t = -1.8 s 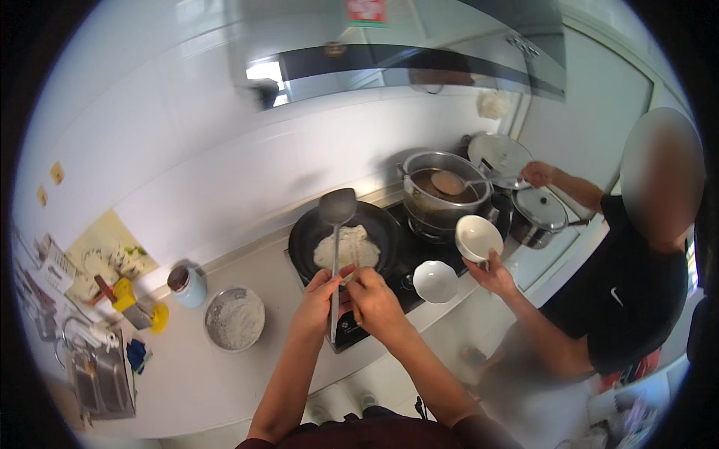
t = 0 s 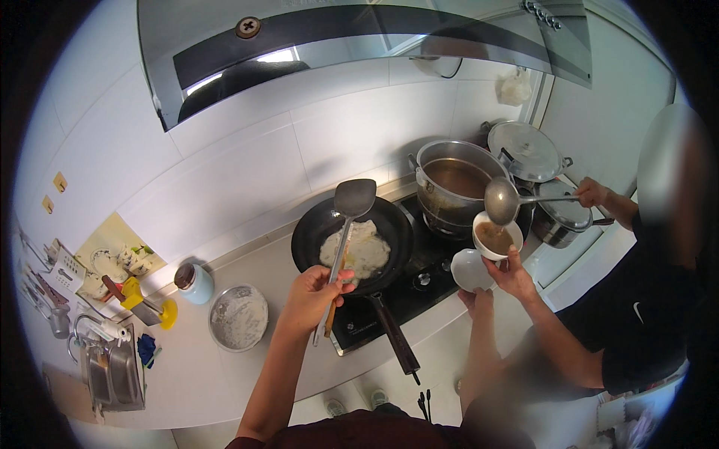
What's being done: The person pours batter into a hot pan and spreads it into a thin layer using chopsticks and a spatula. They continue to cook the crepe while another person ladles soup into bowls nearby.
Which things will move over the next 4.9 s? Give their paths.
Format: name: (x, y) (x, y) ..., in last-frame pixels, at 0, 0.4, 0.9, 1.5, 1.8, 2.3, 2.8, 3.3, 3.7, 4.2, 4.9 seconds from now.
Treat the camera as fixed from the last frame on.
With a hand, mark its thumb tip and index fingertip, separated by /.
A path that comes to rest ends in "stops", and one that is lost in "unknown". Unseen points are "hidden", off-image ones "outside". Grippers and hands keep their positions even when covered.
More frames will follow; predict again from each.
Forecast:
metal spatula: (343, 241) (340, 240) (337, 235) (337, 239) (363, 230) (375, 234) (365, 245) (382, 257) (380, 263) (378, 259) (381, 277)
pair of wooden chopsticks: (335, 301) (329, 304) (328, 299) (331, 297) (363, 277) (355, 251) (345, 243) (319, 241) (296, 262) (289, 280) (297, 287)
left hand: (340, 279)/(343, 279) (335, 281)/(338, 279) (333, 280)/(337, 275) (336, 277)/(338, 272) (369, 262)/(370, 258) (377, 267)/(373, 265) (370, 259)/(365, 265) (329, 279)/(336, 271) (303, 298)/(307, 298) (296, 318)/(303, 315) (301, 325)/(307, 324)
right hand: (474, 289)/(478, 280) (473, 277)/(472, 277) (420, 279)/(430, 284) (420, 286)/(423, 282) (362, 293)/(361, 290) (360, 306)/(362, 283) (360, 322)/(364, 284) (385, 331)/(391, 291) (423, 298)/(416, 280) (402, 268)/(402, 256) (415, 289)/(409, 288)

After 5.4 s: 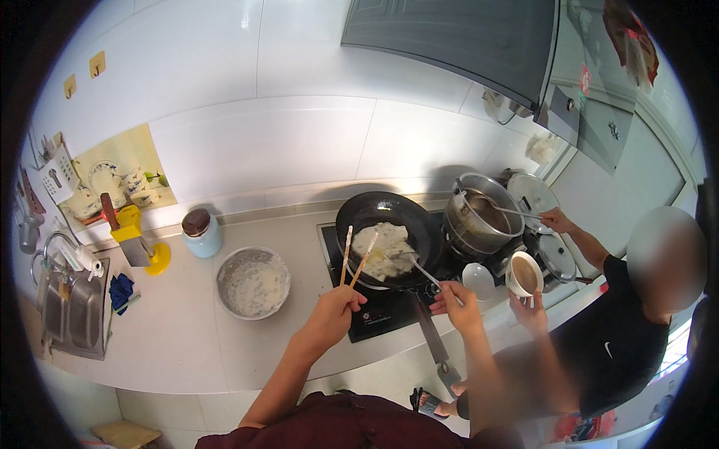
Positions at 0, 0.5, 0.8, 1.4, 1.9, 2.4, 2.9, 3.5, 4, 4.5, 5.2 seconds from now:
metal spatula: (424, 272) (425, 281) (415, 284) (403, 252) (414, 251) (410, 242) (414, 239) (443, 251) (447, 266) (407, 235) (365, 240)
pair of wooden chopsticks: (352, 267) (349, 266) (347, 266) (333, 265) (333, 265) (331, 263) (334, 266) (339, 266) (341, 268) (343, 267) (294, 274)
left hand: (345, 305)/(354, 306) (343, 305)/(352, 306) (341, 306)/(349, 307) (329, 303)/(338, 303) (329, 303)/(341, 300) (329, 305)/(336, 303) (329, 306)/(341, 303) (333, 307)/(346, 303) (336, 308)/(347, 307) (337, 308)/(345, 310) (292, 318)/(294, 319)
right hand: (444, 286)/(438, 286) (451, 299)/(443, 299) (443, 301)/(435, 301) (427, 258)/(419, 259) (439, 261)/(432, 261) (426, 245)/(419, 246) (440, 248)/(434, 244) (468, 264)/(464, 258) (475, 280)/(470, 277) (417, 227)/(418, 234) (368, 230)/(379, 244)

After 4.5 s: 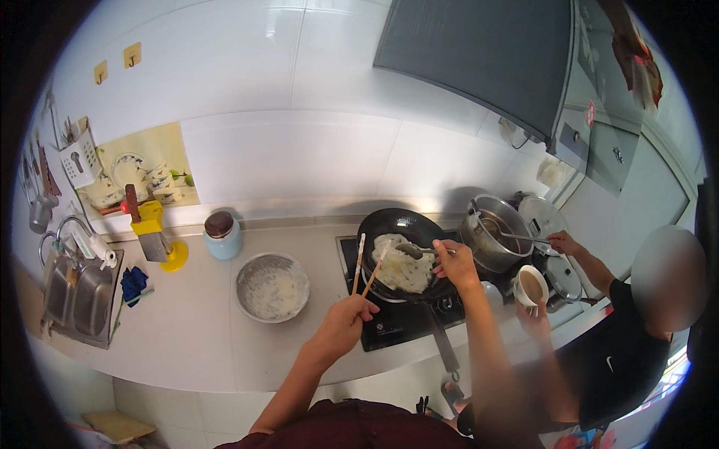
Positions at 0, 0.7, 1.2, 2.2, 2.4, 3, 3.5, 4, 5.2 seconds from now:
metal spatula: (425, 250) (387, 252) (383, 269) (395, 273) (411, 276) (439, 285) (444, 290) (445, 279) (468, 289)
pair of wooden chopsticks: (365, 276) (319, 279) (310, 278) (316, 281) (320, 282) (351, 289) (330, 291) (343, 287) (357, 291)
left hand: (357, 314)/(365, 316) (313, 322)/(316, 322) (304, 321)/(307, 321) (308, 324)/(312, 324) (311, 324)/(314, 325) (340, 330)/(347, 329) (319, 334)/(323, 335) (335, 330)/(340, 331) (353, 335)/(360, 335)
right hand: (435, 242)/(435, 250) (391, 243)/(399, 257) (394, 262)/(402, 277) (407, 274)/(413, 288) (420, 279)/(428, 285) (471, 291)/(465, 295) (477, 296)/(471, 299) (473, 285)/(466, 289) (500, 297)/(495, 300)

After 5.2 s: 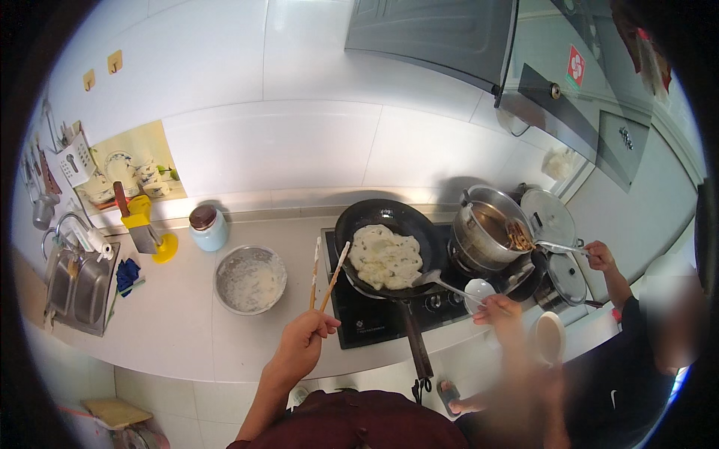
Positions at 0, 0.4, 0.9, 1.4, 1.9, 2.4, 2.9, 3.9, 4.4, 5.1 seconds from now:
metal spatula: (454, 290) (432, 297) (411, 283) (431, 302) (419, 301) (416, 300) (417, 289) (432, 274) (402, 241) (425, 267)
pair of wooden chopsticks: (321, 287) (324, 289) (329, 289) (337, 289) (338, 288) (350, 285) (353, 278) (345, 276) (333, 282) (330, 285)
left hand: (316, 333)/(321, 334) (319, 335)/(322, 336) (321, 337)/(325, 338) (326, 335)/(330, 336) (320, 335)/(326, 334) (329, 332)/(335, 331) (336, 326)/(340, 325) (334, 322)/(338, 324) (327, 329)/(331, 329) (325, 332)/(328, 333)
right hand: (489, 299)/(483, 302) (465, 308)/(458, 315) (432, 292)/(427, 294) (456, 314)/(450, 317) (430, 315)/(428, 317) (424, 316)/(422, 318) (429, 314)/(425, 311) (456, 286)/(445, 286) (442, 248)/(435, 244) (453, 277)/(446, 276)

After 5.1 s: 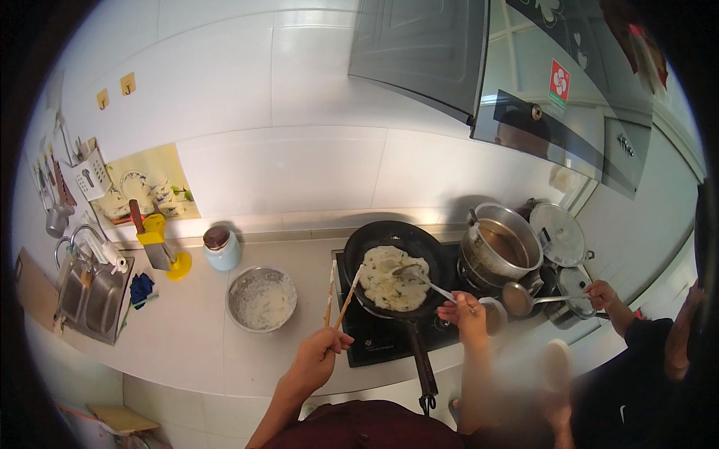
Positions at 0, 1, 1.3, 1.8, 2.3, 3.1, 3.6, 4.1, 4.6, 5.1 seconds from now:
metal spatula: (431, 286) (423, 281) (421, 281) (426, 286) (421, 295) (429, 297) (435, 280) (461, 293) (448, 297) (444, 298)
pair of wooden chopsticks: (337, 304) (335, 306) (338, 309) (348, 303) (357, 290) (363, 291) (367, 291) (371, 297) (372, 296) (371, 289)
left hand: (332, 350)/(335, 350) (328, 350)/(331, 352) (327, 353)/(330, 353) (326, 346)/(333, 346) (330, 331)/(338, 332) (347, 325)/(355, 324) (347, 319)/(357, 313) (353, 329)/(353, 317) (356, 317)/(357, 307) (355, 312)/(358, 303)
right hand: (458, 296)/(452, 294) (431, 287)/(430, 282) (423, 297)/(425, 289) (415, 323)/(421, 311) (395, 343)/(408, 329) (422, 335)/(429, 323) (452, 297)/(448, 294) (475, 306)/(472, 301) (458, 307)/(454, 308) (447, 310)/(447, 309)

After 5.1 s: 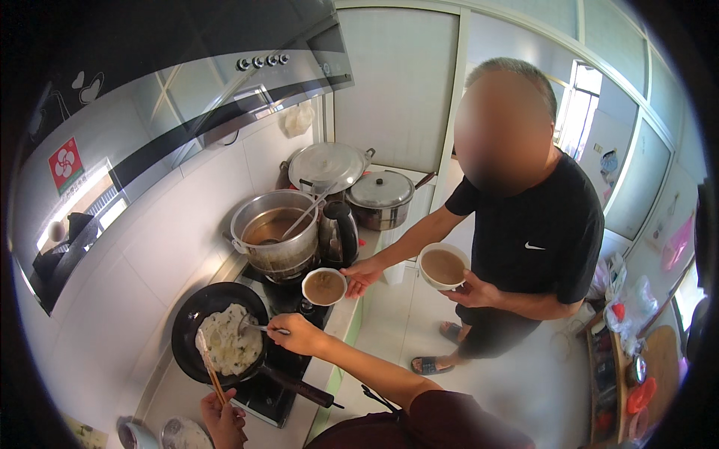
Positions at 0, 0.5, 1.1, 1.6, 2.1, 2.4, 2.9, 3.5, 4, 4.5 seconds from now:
metal spatula: (259, 328) (260, 335) (263, 349) (248, 329) (208, 330) (205, 369) (205, 362) (219, 366) (257, 344) (252, 330)
pair of wooden chopsticks: (213, 376) (211, 374) (213, 374) (212, 376) (201, 408) (201, 418) (204, 420) (206, 420) (209, 414) (213, 409)
left hand: (224, 401)/(219, 394) (226, 404)/(219, 394) (228, 406)/(223, 397) (229, 407)/(226, 398) (226, 435)/(222, 427) (228, 444)/(223, 436) (231, 447)/(226, 439) (234, 448)/(230, 441) (235, 445)/(231, 436) (238, 440)/(233, 431)
right hand: (270, 334)/(271, 332) (268, 353)/(269, 348) (272, 373)/(278, 366) (259, 345)/(262, 336) (209, 336)/(218, 330) (212, 376)/(223, 368) (209, 362)/(222, 358) (232, 365)/(240, 364) (279, 335)/(282, 337) (276, 318)/(277, 320)

